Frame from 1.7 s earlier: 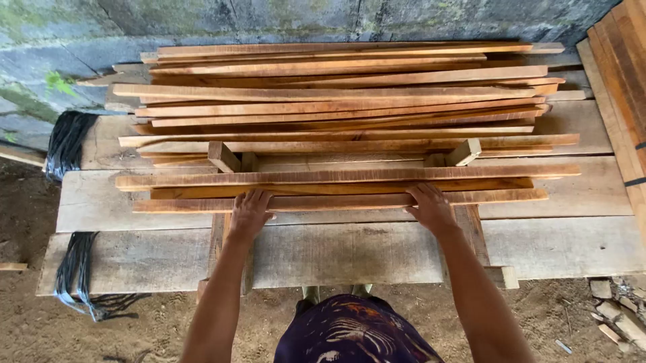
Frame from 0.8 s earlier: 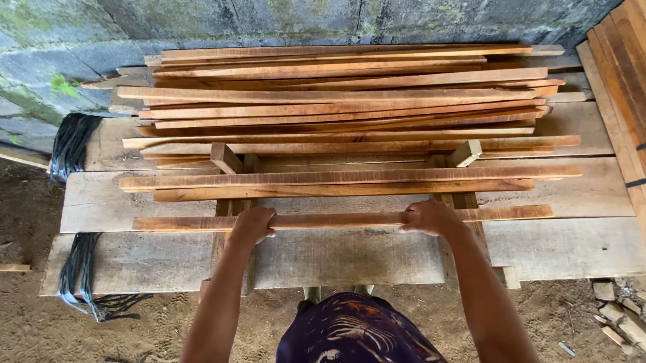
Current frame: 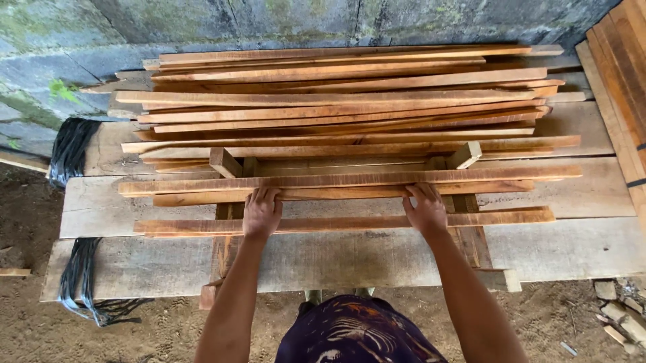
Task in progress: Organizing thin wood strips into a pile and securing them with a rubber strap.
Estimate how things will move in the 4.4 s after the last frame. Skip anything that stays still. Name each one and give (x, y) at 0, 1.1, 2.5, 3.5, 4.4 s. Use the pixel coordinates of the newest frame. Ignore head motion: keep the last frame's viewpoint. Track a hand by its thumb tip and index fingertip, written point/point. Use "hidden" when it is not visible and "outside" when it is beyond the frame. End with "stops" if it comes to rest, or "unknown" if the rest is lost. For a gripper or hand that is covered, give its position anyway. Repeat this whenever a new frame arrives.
long pale tan wood strip: (329, 140) (329, 140) (327, 119) (336, 166) (341, 167)
left hand: (278, 200)/(279, 194) (284, 185)/(276, 195) (271, 133)/(263, 117) (275, 177)/(272, 163) (266, 181)/(267, 164)
right hand: (404, 196)/(406, 187) (400, 185)/(407, 194) (396, 122)/(405, 114) (407, 172)/(412, 155) (409, 176)/(416, 166)

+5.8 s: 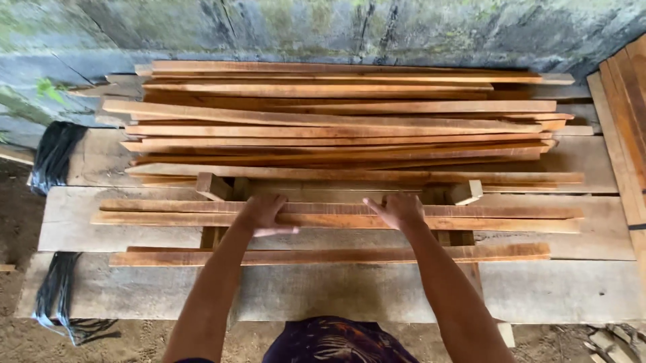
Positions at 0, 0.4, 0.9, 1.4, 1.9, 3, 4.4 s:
long tapered light wood strip: (323, 121) (323, 121) (323, 121) (323, 121) (323, 121) (346, 129) (345, 244)
left hand: (290, 230)/(284, 202) (286, 208)/(280, 214) (294, 204)/(286, 212) (284, 160)/(287, 164) (282, 114)/(279, 104) (285, 139)/(265, 119) (284, 246)/(271, 238)
right hand: (367, 205)/(387, 217) (380, 191)/(390, 207) (385, 193)/(393, 204) (397, 152)/(396, 161) (393, 109)/(397, 99) (406, 141)/(424, 119) (396, 260)/(403, 241)

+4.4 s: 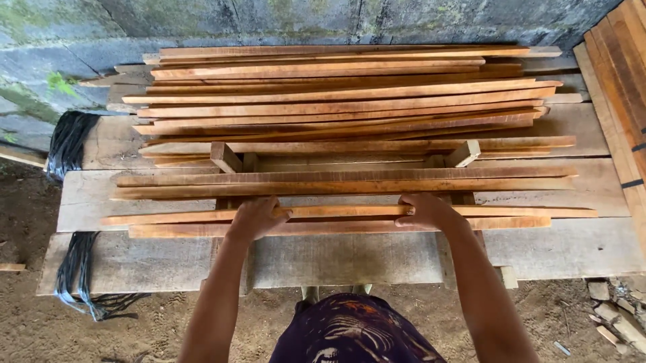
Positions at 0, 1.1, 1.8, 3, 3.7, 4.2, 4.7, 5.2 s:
left hand: (287, 217)/(274, 211) (272, 217)/(273, 203) (311, 213)/(313, 185) (301, 190)/(288, 176) (288, 174)/(285, 182) (283, 157)/(284, 162) (285, 94)/(288, 91) (289, 81)/(277, 67)
right hand: (396, 226)/(403, 209) (397, 213)/(397, 200) (369, 210)/(367, 180) (363, 197)/(366, 170) (362, 175)/(379, 188) (376, 150)/(383, 158) (384, 88)/(385, 76) (372, 76)/(385, 58)

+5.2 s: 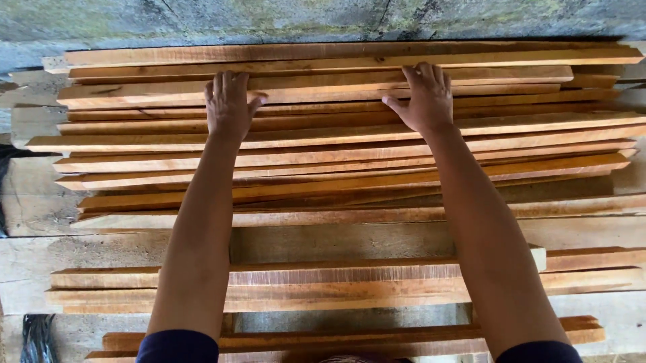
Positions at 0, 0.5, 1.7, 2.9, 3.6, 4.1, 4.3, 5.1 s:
orange wood strip with dark knot: (317, 86) (313, 100) (351, 291) (341, 296) stops
left hand: (265, 98)/(245, 77) (244, 111)/(233, 89) (276, 296)/(262, 282) (271, 296)/(262, 264) (279, 296)/(277, 254) (290, 291)/(279, 246) (294, 279)/(280, 241) (285, 332)/(274, 315)
right hand: (385, 97)/(406, 68) (411, 104)/(419, 82) (427, 286)/(435, 268) (414, 288)/(423, 262) (393, 287)/(400, 248) (396, 286)/(403, 244) (399, 287)/(413, 250) (397, 343)/(403, 320)

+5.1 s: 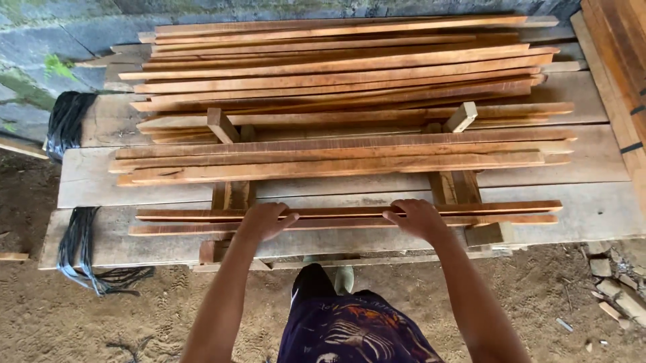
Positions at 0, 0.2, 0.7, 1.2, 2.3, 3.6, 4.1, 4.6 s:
reddish-brown wood strip: (343, 223) (343, 223) (343, 223) (343, 223) (343, 223) (341, 195) (345, 183) (338, 180)
dark orange wood strip: (348, 211) (347, 206) (347, 185) (351, 178) (349, 179) (349, 179) hidden hidden
left hand: (295, 218)/(286, 215) (290, 214)/(286, 201) (278, 193)/(275, 195) (277, 192)/(271, 190) (282, 205)/(273, 205) (271, 207)/(268, 192) (269, 195)/(272, 179) (282, 197)/(274, 160)
right hand: (386, 217)/(393, 210) (391, 213)/(395, 200) (398, 191)/(408, 190) (397, 184)/(407, 181) (396, 195)/(409, 201) (396, 199)/(401, 185) (399, 187)/(403, 177) (393, 190)/(398, 147)

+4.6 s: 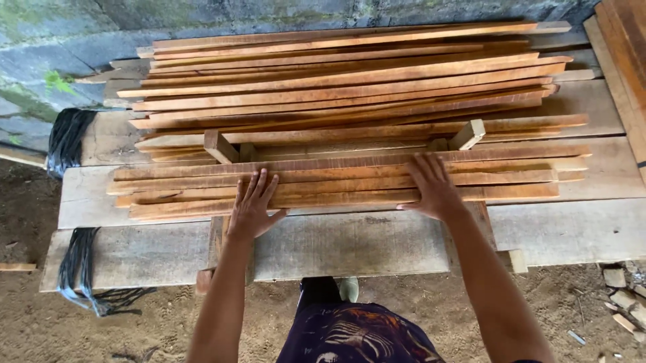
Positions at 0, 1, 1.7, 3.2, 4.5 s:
left hand: (285, 212)/(277, 175) (283, 213)/(284, 170) (328, 212)/(335, 169) (367, 206)/(369, 162) (439, 206)/(440, 168)
right hand: (400, 207)/(406, 162) (393, 204)/(395, 164) (362, 208)/(362, 160) (445, 207)/(430, 163) (477, 205)/(470, 155)

